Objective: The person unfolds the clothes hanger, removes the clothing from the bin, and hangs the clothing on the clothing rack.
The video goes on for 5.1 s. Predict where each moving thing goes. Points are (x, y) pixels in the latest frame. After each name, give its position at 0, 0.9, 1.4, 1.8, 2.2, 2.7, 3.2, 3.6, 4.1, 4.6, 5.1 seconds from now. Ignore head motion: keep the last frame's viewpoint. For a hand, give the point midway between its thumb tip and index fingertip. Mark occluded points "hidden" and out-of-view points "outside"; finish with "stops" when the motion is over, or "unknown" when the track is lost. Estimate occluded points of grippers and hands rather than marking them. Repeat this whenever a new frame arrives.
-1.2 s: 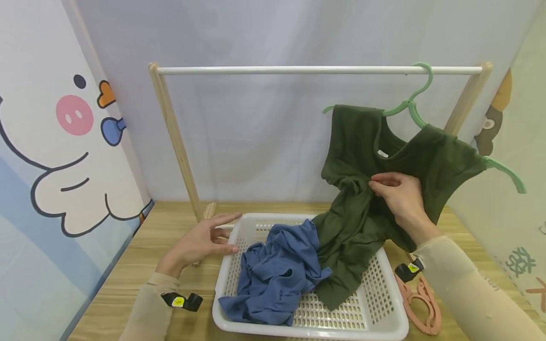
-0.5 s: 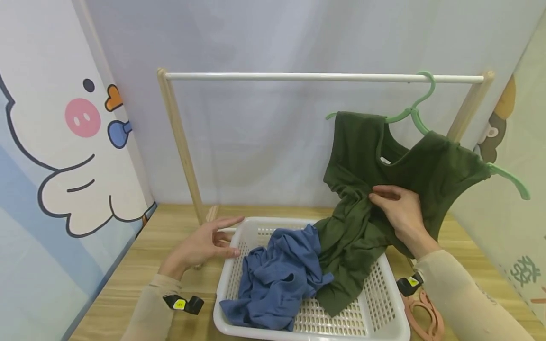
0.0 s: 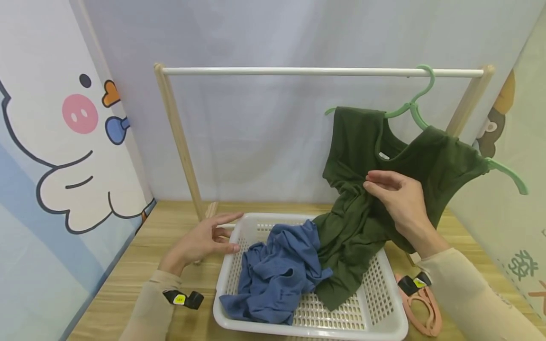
dark green sleeveless top: (382, 194) (382, 194) (382, 194) (382, 194) (381, 187) (382, 187) (381, 187) (374, 185) (378, 172) (384, 186) (392, 182)
right hand: (357, 178) (348, 199) (348, 213) (346, 215) (343, 215) (345, 214) (348, 207) (361, 171) (374, 146) (370, 166) (360, 171)

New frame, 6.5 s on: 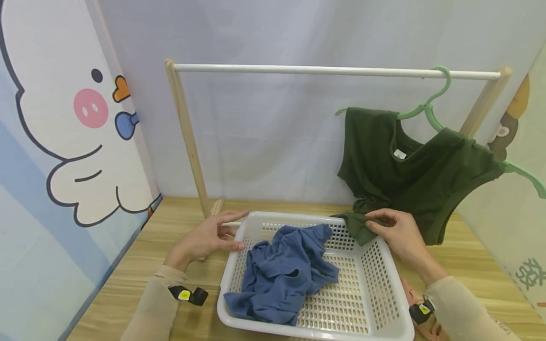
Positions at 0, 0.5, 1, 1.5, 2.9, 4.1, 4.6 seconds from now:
right hand: (357, 216) (363, 190) (367, 175) (368, 177) (435, 220) (417, 273) (417, 279)

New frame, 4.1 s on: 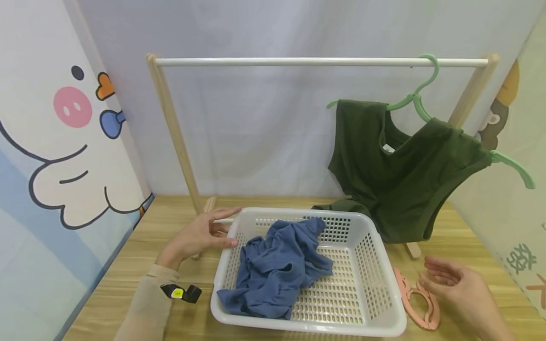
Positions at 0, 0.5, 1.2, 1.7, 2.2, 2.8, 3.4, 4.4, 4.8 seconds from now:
pink folding hanger: (419, 302) (419, 302) (422, 305) (422, 305) (427, 305) (428, 282) (413, 234) (366, 211) (356, 209)
left hand: (238, 222) (238, 222) (238, 222) (238, 222) (238, 221) (238, 221) (238, 221) (236, 219) (243, 203)
right hand: (409, 263) (410, 268) (410, 273) (408, 276) (410, 279) (419, 260) (407, 216) (367, 194) (358, 193)

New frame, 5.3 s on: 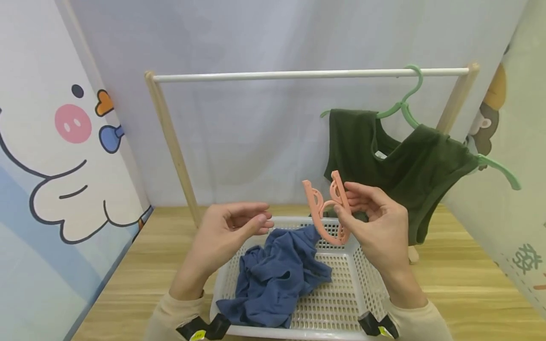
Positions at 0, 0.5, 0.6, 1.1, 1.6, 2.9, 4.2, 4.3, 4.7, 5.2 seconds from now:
pink folding hanger: (328, 212) (316, 222) (315, 222) (307, 240) (308, 246) (306, 222) (306, 191) (306, 191) (302, 195) (303, 203)
left hand: (267, 212) (291, 214) (293, 213) (292, 220) (295, 224) (252, 208) (255, 215) (257, 215) (264, 218) (262, 219)
right hand: (334, 197) (320, 205) (319, 206) (316, 212) (317, 227) (351, 209) (352, 206) (354, 207) (352, 209) (339, 214)

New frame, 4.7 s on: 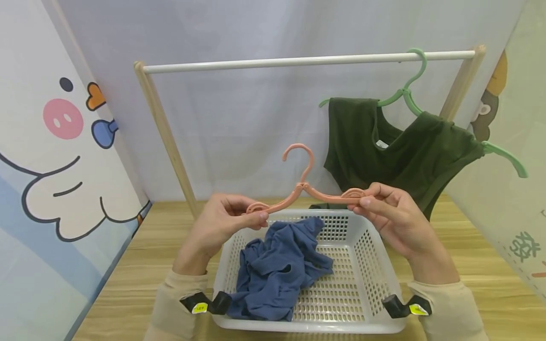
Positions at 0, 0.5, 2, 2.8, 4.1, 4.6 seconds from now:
pink folding hanger: (302, 189) (303, 196) (280, 180) (272, 181) (281, 189) (318, 209)
left hand: (263, 212) (261, 214) (238, 198) (229, 196) (238, 203) (271, 215)
right hand: (353, 202) (339, 207) (359, 195) (365, 202) (368, 184) (326, 206)

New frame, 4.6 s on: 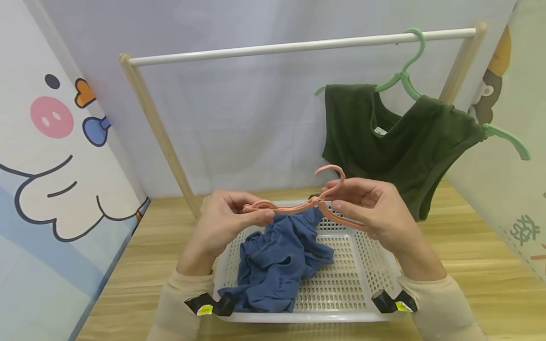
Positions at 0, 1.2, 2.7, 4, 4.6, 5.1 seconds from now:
pink folding hanger: (317, 201) (321, 211) (328, 215) (350, 199) (365, 185) (362, 186)
left hand: (269, 208) (276, 211) (248, 193) (244, 208) (248, 225) (255, 250)
right hand: (324, 198) (315, 211) (325, 211) (348, 196) (360, 185) (358, 186)

